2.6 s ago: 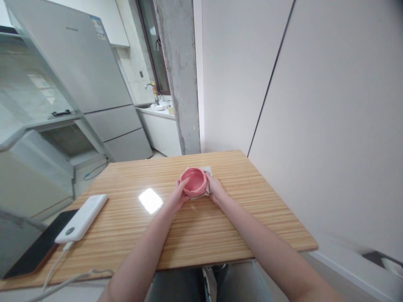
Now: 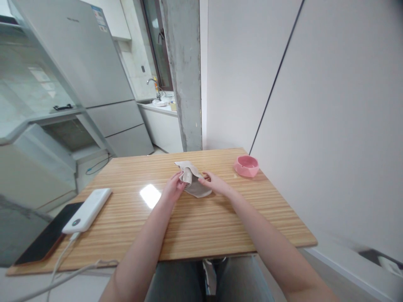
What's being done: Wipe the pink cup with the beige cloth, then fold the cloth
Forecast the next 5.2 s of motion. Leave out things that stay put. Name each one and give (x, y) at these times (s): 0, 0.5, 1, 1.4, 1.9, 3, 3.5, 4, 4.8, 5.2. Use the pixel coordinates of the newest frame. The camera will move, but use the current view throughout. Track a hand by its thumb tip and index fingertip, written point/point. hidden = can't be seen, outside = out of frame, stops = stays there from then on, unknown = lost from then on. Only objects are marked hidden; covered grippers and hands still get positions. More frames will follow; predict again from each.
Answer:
beige cloth: (195, 180) (194, 176) (191, 177) (192, 176) (194, 179) (192, 179) (207, 187) (259, 198) (269, 201) (269, 201)
left hand: (184, 174)/(184, 173) (167, 173)/(172, 172) (167, 182)/(164, 178) (166, 179)/(167, 174) (173, 181)/(167, 183) (198, 189)/(204, 186) (192, 178)/(193, 185) (204, 191)/(204, 195) (198, 193)/(202, 191) (198, 188)/(200, 181)
right hand: (198, 181)/(200, 174) (219, 165)/(217, 164) (215, 177)/(216, 169) (216, 176)/(213, 167) (215, 179)/(215, 177) (210, 175)/(204, 174) (203, 192)/(207, 190) (264, 201)/(259, 193) (197, 189)/(189, 185) (220, 174)/(221, 160)

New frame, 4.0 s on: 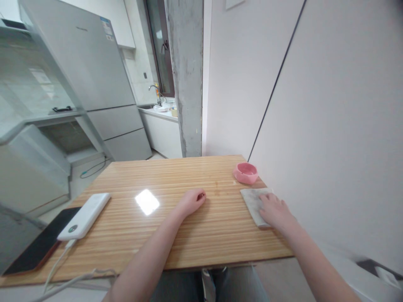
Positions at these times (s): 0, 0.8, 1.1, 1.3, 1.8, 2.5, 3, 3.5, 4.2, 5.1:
pink cup: (246, 174) (246, 174) (246, 174) (246, 171) (208, 170) (147, 176) (132, 183) stops
beige cloth: (259, 205) (269, 207) (269, 207) (269, 207) (269, 207) (269, 207) (269, 207) (261, 206) (107, 226) (109, 227)
left hand: (204, 197)/(205, 201) (198, 199)/(202, 197) (198, 194)/(201, 187) (198, 194)/(201, 189) (197, 191)/(196, 172) (156, 182)/(151, 180) (143, 185)/(138, 184) (172, 181)/(172, 173) (129, 223)/(127, 215) (204, 196)/(207, 192)
right hand: (264, 208)/(259, 200) (198, 195)/(189, 191) (220, 180)/(222, 166) (239, 176)/(242, 170) (209, 182)/(208, 183) (204, 184)/(202, 171) (205, 182)/(204, 172) (260, 205)/(258, 201) (207, 196)/(202, 195) (202, 192)/(196, 187)

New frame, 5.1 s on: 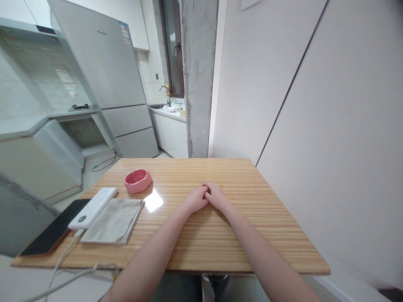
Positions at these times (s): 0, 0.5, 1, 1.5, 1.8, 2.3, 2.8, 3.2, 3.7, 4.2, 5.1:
pink cup: (138, 181) (138, 181) (138, 178) (190, 175) (207, 188) (207, 190) (206, 193) (206, 193) (206, 193) (206, 192) (194, 177)
beige cloth: (115, 221) (115, 221) (115, 221) (115, 221) (115, 221) (115, 221) (118, 221) (141, 220) (188, 219) (225, 168) (203, 186)
left hand: (208, 198)/(211, 195) (203, 196)/(209, 192) (151, 181)/(146, 180) (193, 185)/(193, 187) (209, 200)/(208, 203) (210, 202)/(209, 205) (123, 202)/(126, 198) (135, 207)/(135, 199) (187, 204)/(185, 201) (198, 185)/(197, 183) (191, 182)/(186, 170)
right hand: (206, 194)/(200, 189) (204, 192)/(199, 185) (207, 184)/(204, 187) (214, 175)/(212, 171) (212, 178)/(209, 177) (212, 181)/(209, 179) (216, 176)/(212, 174) (217, 175)/(214, 173) (210, 186)/(203, 180) (222, 178)/(219, 174) (197, 195)/(196, 194)

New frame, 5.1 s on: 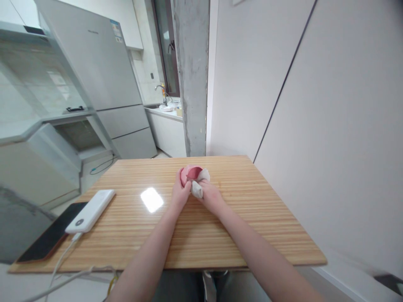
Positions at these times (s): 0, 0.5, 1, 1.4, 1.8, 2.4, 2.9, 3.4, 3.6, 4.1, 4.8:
left hand: (188, 180)/(183, 169) (191, 178)/(185, 169) (194, 179)/(185, 169) (194, 178)/(181, 169) (198, 181)/(183, 168) (195, 178)/(185, 169) stops

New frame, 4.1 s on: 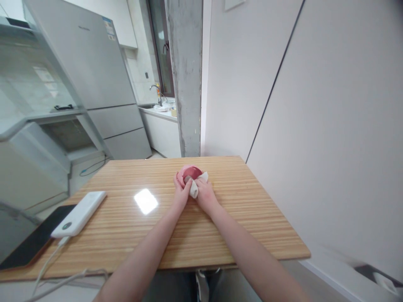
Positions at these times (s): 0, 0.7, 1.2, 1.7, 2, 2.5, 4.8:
beige cloth: (197, 185) (194, 188) (196, 186) (195, 187) (195, 185) (196, 185) (204, 174)
right hand: (192, 188)/(189, 186) (190, 190)/(187, 187) (192, 190)/(189, 187) (191, 190)/(190, 189) (192, 190)/(190, 188) (191, 190)/(188, 188) (201, 180)/(205, 166)

